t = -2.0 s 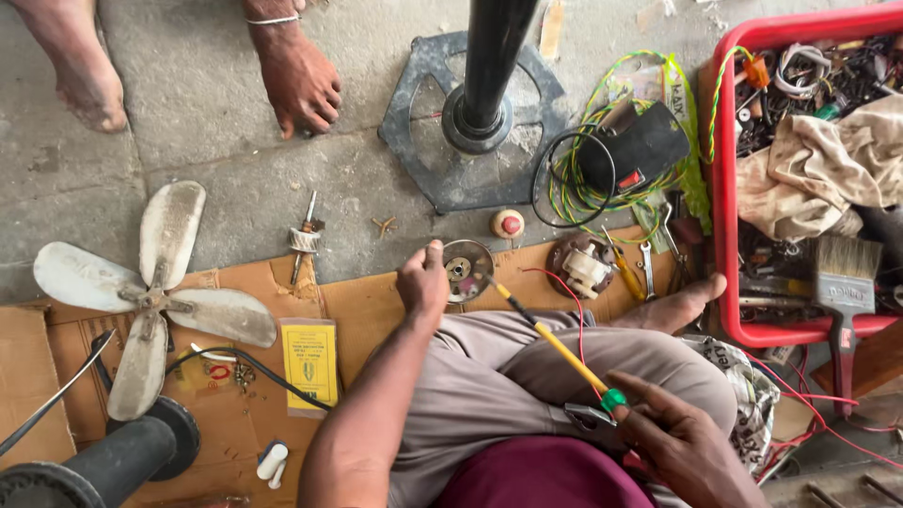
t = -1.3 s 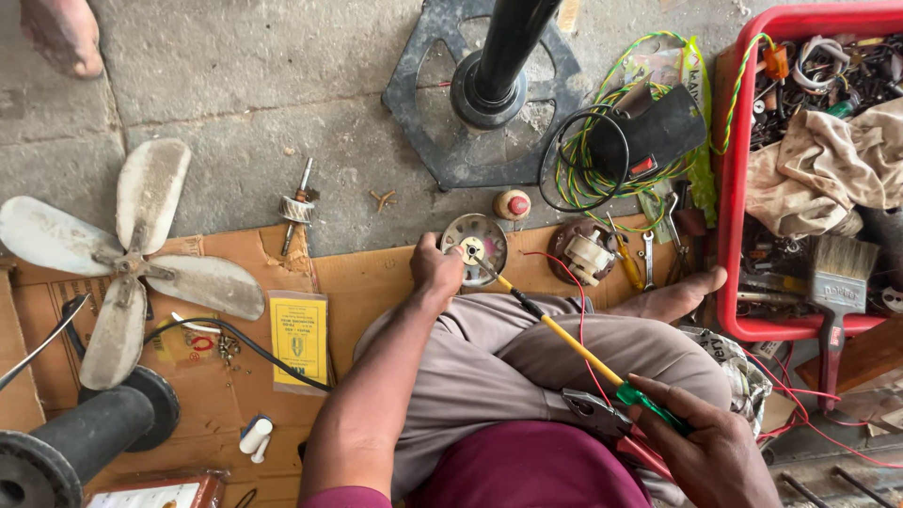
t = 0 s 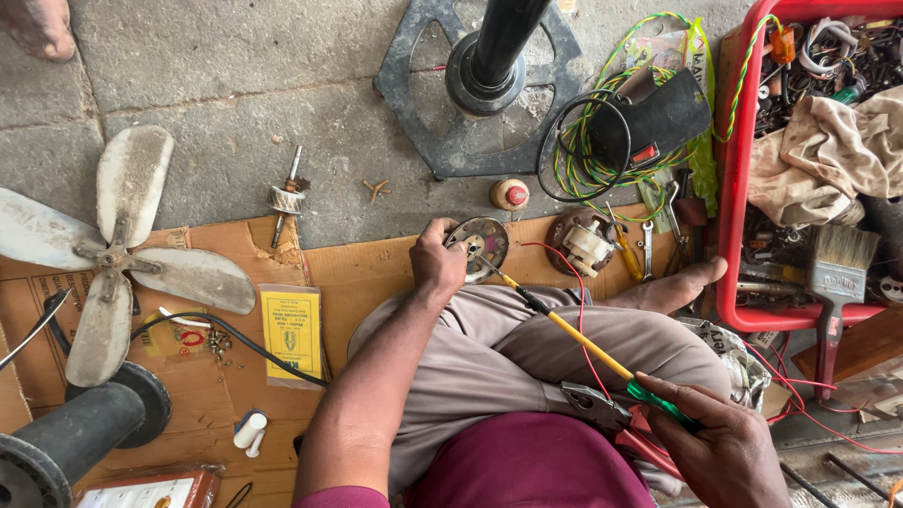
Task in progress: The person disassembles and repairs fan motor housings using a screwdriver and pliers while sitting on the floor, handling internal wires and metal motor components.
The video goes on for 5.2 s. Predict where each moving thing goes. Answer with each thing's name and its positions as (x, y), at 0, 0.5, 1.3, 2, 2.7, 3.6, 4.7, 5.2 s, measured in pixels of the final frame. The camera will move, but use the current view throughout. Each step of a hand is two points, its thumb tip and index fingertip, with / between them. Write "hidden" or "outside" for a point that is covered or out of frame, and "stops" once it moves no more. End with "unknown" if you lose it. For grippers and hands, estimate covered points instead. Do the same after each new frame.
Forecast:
round metal motor end cover: (476, 248) (476, 248) (476, 236) (481, 213) (480, 236) (475, 236) (455, 212) (458, 220)
long yellow screwdriver with green handle: (584, 341) (583, 341) (576, 346) (577, 332) (560, 345) (559, 343) (586, 330) (583, 336)
left hand: (464, 242)/(457, 227) (465, 241)/(457, 226) (466, 236)/(458, 229) (461, 234)/(451, 221) (461, 236)/(456, 217) (457, 234)/(450, 215) (444, 229)/(434, 229) (446, 213)/(422, 184)
right hand: (646, 411)/(643, 380) (641, 411)/(637, 381) (640, 416)/(637, 375) (626, 416)/(620, 385) (604, 419)/(598, 388) (605, 417)/(604, 382) (640, 390)/(625, 367) (631, 396)/(630, 372)

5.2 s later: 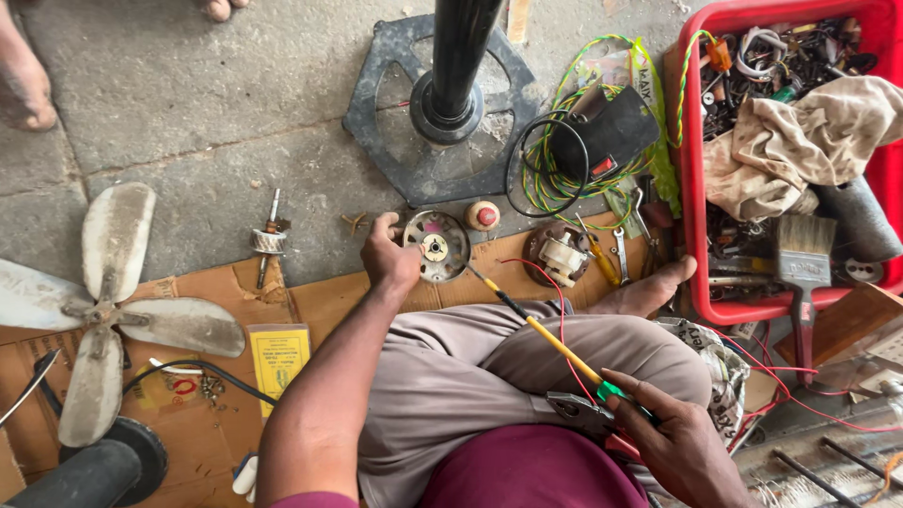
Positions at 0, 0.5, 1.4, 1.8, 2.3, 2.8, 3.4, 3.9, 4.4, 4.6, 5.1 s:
round metal motor end cover: (435, 247) (447, 273) (450, 269) (451, 268) (451, 266) (459, 269) (455, 268) (452, 266) (452, 266) (453, 267) (445, 267)
long yellow screwdriver with green handle: (559, 347) (558, 356) (556, 349) (555, 346) (544, 351) (554, 357) (552, 375) (551, 367) (549, 364) (546, 360) (552, 353)
left hand: (422, 242)/(397, 216) (444, 280)/(422, 258) (454, 282)/(424, 260) (453, 283)/(424, 261) (443, 279)/(430, 252) (446, 282)/(437, 249) (443, 280)/(430, 244) (451, 280)/(427, 246) (449, 279)/(427, 249) (448, 278)/(428, 251) (436, 267)/(419, 249)
right hand: (608, 401)/(607, 378) (621, 417)/(622, 385) (616, 412)/(616, 377) (614, 410)/(616, 377) (604, 412)/(597, 371) (614, 413)/(612, 406) (602, 428)/(598, 416) (603, 435)/(606, 404) (602, 436)/(602, 399) (598, 436)/(597, 397) (614, 416)/(601, 372)

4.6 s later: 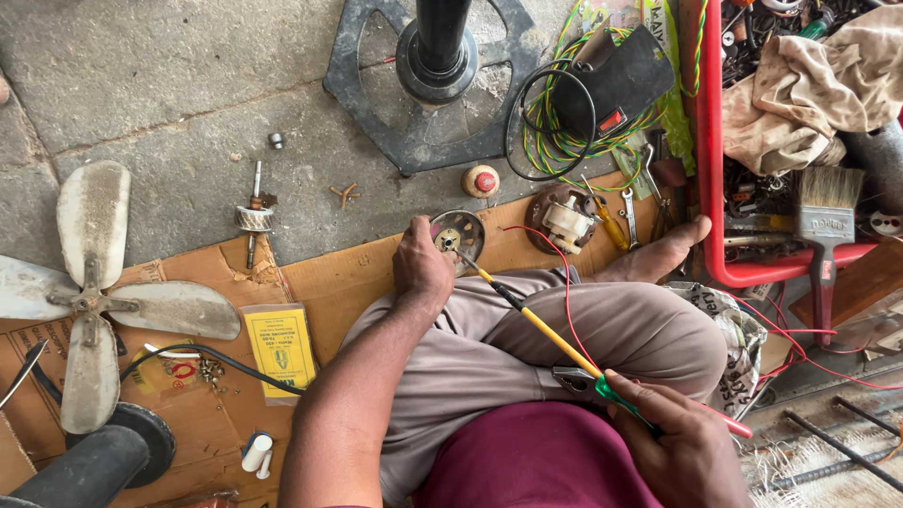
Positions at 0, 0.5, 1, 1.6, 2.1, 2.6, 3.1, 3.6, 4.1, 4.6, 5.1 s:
round metal motor end cover: (454, 241) (446, 242) (448, 233) (449, 234) (448, 237) (443, 235) (452, 252) (443, 240) stops
long yellow screwdriver with green handle: (556, 339) (561, 331) (547, 330) (551, 347) (541, 341) (556, 331) (553, 353) (537, 341) (546, 340) stops
left hand: (450, 254)/(427, 226) (437, 242)/(418, 223) (434, 245)/(420, 223) (433, 239)/(421, 217) (435, 247)/(424, 220) (455, 234)/(429, 213) (427, 216)/(433, 221) (420, 217)/(430, 216) (402, 216)/(408, 213) stops
right hand: (611, 416)/(610, 376) (629, 396)/(614, 351) (613, 367)/(600, 346) (634, 355)/(608, 340) (596, 406)/(581, 369) (620, 401)/(601, 349) (626, 375)/(600, 370) (587, 399)/(576, 369) (594, 399)/(592, 370) (607, 400)/(599, 371) (602, 393)/(598, 369)

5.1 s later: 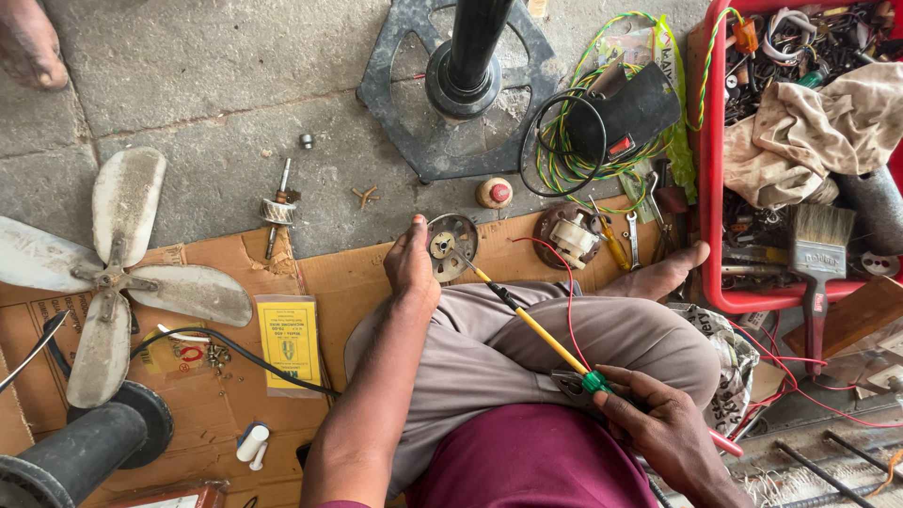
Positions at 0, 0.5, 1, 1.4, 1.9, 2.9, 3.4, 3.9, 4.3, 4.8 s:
round metal motor end cover: (449, 246) (450, 248) (452, 248) (452, 249) (453, 251) (459, 252) (458, 243) (429, 223) (416, 234) (446, 233)
long yellow screwdriver with green handle: (550, 340) (564, 326) (563, 327) (562, 325) (562, 327) (548, 335) (552, 336) (559, 304) (560, 314) (574, 317)
left hand: (416, 219)/(423, 220) (420, 220)/(426, 220) (420, 219)/(427, 221) (421, 220)/(428, 223) (422, 222)/(429, 223) (437, 224)/(443, 224) (431, 228)/(444, 237) (412, 221)/(409, 200) (403, 211)/(403, 207) (417, 210)/(425, 215)
right hand: (599, 394)/(596, 373) (612, 379)/(613, 344) (612, 382)/(610, 345) (614, 381)/(612, 344) (613, 383)/(612, 347) (593, 400)/(584, 360) (610, 376)/(593, 368) (612, 364)/(600, 330) (611, 369)/(606, 341) (622, 371)/(620, 343)

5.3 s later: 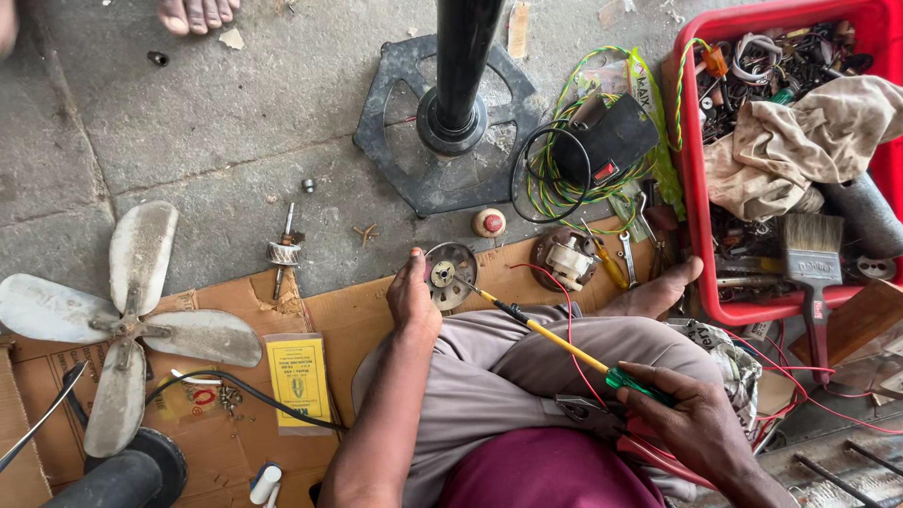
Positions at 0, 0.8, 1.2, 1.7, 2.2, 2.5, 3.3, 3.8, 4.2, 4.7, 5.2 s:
round metal motor end cover: (447, 275) (452, 274) (453, 271) (454, 267) (454, 263) (453, 269) (434, 245) (434, 245) (434, 245) (434, 245) (421, 267)
long yellow screwdriver with green handle: (569, 346) (549, 341) (559, 334) (555, 344) (558, 337) (568, 338) (630, 296) (554, 266) stops
motor rotor with steel shaft: (284, 254) (284, 254) (284, 254) (284, 254) (284, 254) (284, 254) (290, 247) (359, 257) (359, 265) (566, 314) (604, 301)
left hand: (414, 253)/(418, 250) (421, 254)/(427, 253) (429, 252)/(433, 249) (433, 252)/(439, 250) (427, 250)/(432, 245) (425, 246)/(430, 244) (312, 252)/(278, 247) (376, 267)/(339, 251) (380, 276)/(355, 283) (500, 321)/(481, 273) (409, 286)/(405, 270)
right hand: (622, 394)/(621, 368) (594, 390)/(592, 366) (616, 392)/(599, 354) (612, 400)/(605, 376) (616, 374)/(606, 371) (620, 352)/(610, 361) (710, 329)/(718, 321) (671, 301)/(676, 296) (645, 294)/(642, 279) (558, 318)/(519, 281) (590, 309)/(573, 277)

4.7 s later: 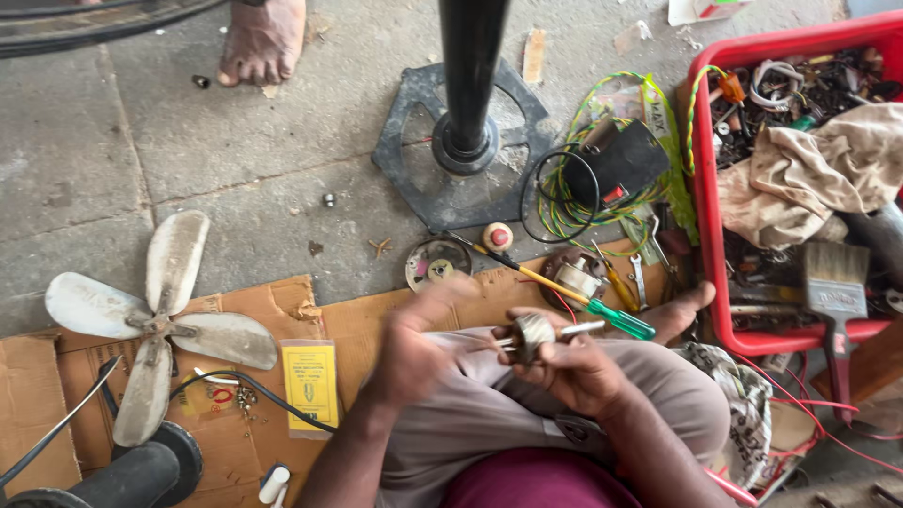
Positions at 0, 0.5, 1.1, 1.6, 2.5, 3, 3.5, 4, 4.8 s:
round metal motor end cover: (437, 265) (427, 291) (464, 308) (468, 319) (513, 329) (484, 336) (473, 333) (475, 327) (473, 325)
motor rotor with steel shaft: (533, 337) (577, 327) (490, 374) (510, 349) (528, 353) (489, 354) (477, 352) (473, 347) (469, 346)
left hand: (485, 345)/(471, 297) (414, 309)/(412, 293) (443, 337)/(442, 302) (464, 345)/(461, 317) (467, 379)/(454, 330) (471, 326)/(490, 316) (463, 329)/(489, 314) (452, 314)/(484, 301) (444, 312)/(480, 298)
right hand: (545, 346)/(512, 308) (582, 339)/(568, 307) (495, 376)/(497, 354) (512, 356)/(529, 324) (537, 342)/(535, 324) (528, 329)/(524, 324) (545, 328)/(544, 365) (522, 351)/(531, 338) (520, 335)/(538, 326)

